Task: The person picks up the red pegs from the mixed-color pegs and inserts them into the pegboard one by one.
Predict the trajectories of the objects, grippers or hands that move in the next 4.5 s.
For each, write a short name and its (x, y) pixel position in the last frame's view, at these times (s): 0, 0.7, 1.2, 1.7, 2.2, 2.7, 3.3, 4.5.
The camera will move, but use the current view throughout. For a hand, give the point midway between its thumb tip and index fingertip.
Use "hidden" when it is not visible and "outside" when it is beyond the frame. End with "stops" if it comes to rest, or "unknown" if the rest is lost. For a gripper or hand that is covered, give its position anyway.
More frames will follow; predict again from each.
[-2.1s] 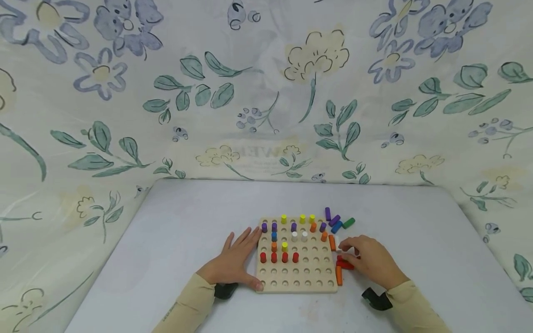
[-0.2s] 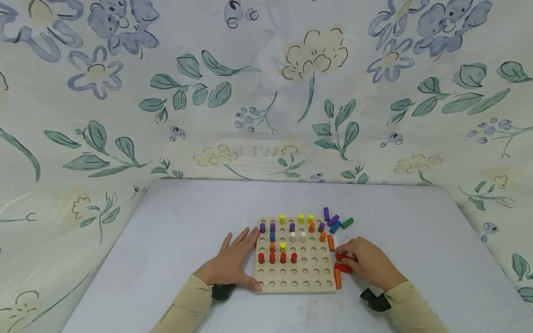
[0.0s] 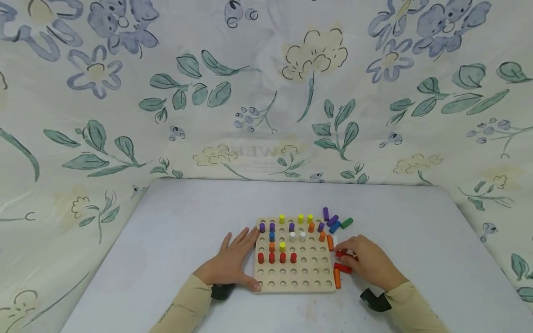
red wooden peg: (341, 253) (338, 246) (334, 246) (330, 246) (325, 247) (320, 246) (312, 249) (305, 254)
right hand: (323, 255) (321, 247) (317, 247) (314, 246) (310, 248) (304, 248) (297, 250) (291, 255)

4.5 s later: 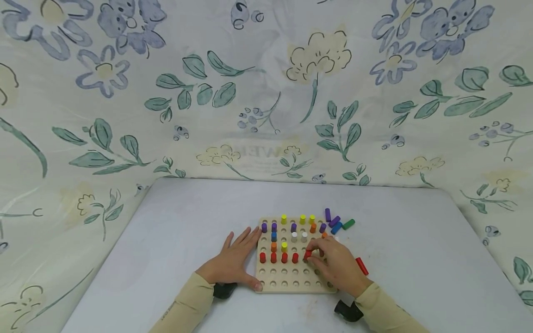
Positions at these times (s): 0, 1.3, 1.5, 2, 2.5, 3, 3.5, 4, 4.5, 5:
right hand: (293, 255) (292, 257) (292, 257) (291, 257) (291, 257) (293, 254) (300, 252) (308, 248) (315, 247) (323, 244)

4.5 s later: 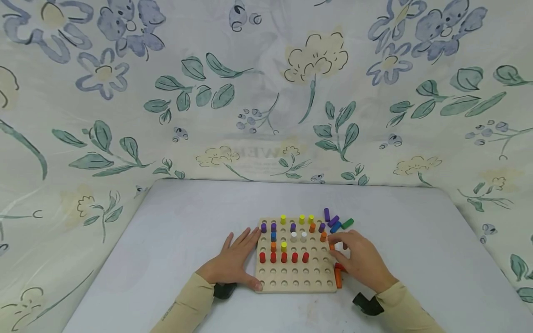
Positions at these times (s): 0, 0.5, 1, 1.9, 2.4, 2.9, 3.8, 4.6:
right hand: (314, 246) (322, 243) (326, 245) (324, 255) (322, 259) (321, 261) stops

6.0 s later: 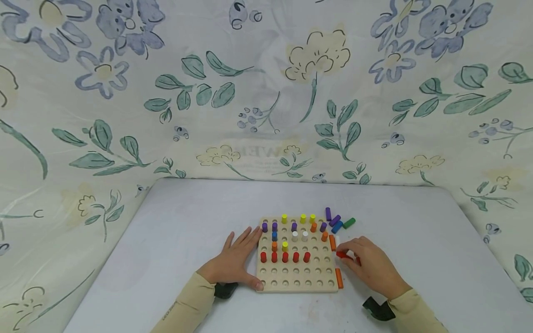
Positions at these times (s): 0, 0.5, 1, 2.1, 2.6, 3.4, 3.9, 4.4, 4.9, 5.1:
red wooden peg: (342, 254) (341, 252) (339, 251) (337, 250) (333, 252) (325, 252) (321, 252) (318, 255) stops
right hand: (324, 255) (323, 252) (321, 252) (320, 251) (317, 254) (308, 254) (305, 253) (303, 255) stops

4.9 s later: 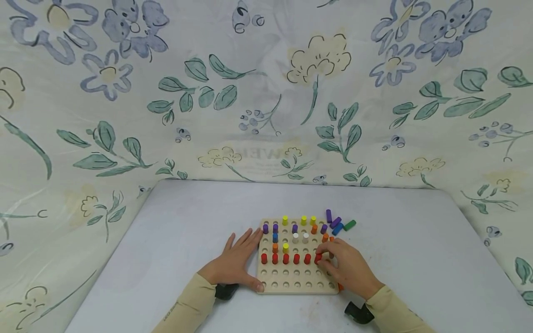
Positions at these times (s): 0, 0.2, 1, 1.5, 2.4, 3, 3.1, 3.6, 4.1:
right hand: (303, 258) (303, 258) (303, 257) (302, 258) (303, 259) (307, 256) (309, 255) (318, 251) (333, 243)

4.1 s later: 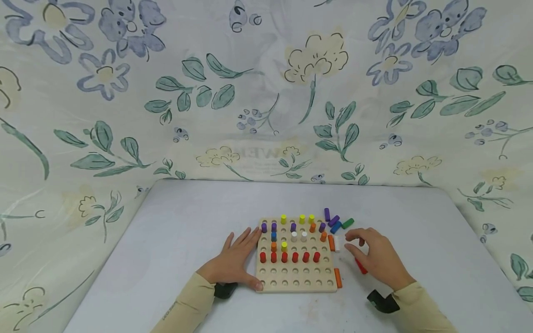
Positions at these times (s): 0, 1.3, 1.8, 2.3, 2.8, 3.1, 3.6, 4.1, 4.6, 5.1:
red wooden peg: (361, 265) (361, 265) (361, 265) (359, 263) (360, 262) (359, 261) (359, 260) (356, 256) (354, 253) (351, 250)
right hand: (331, 241) (344, 252) (341, 257) (340, 259) (339, 262) (339, 262) (339, 261) (338, 257) (336, 255) (334, 251)

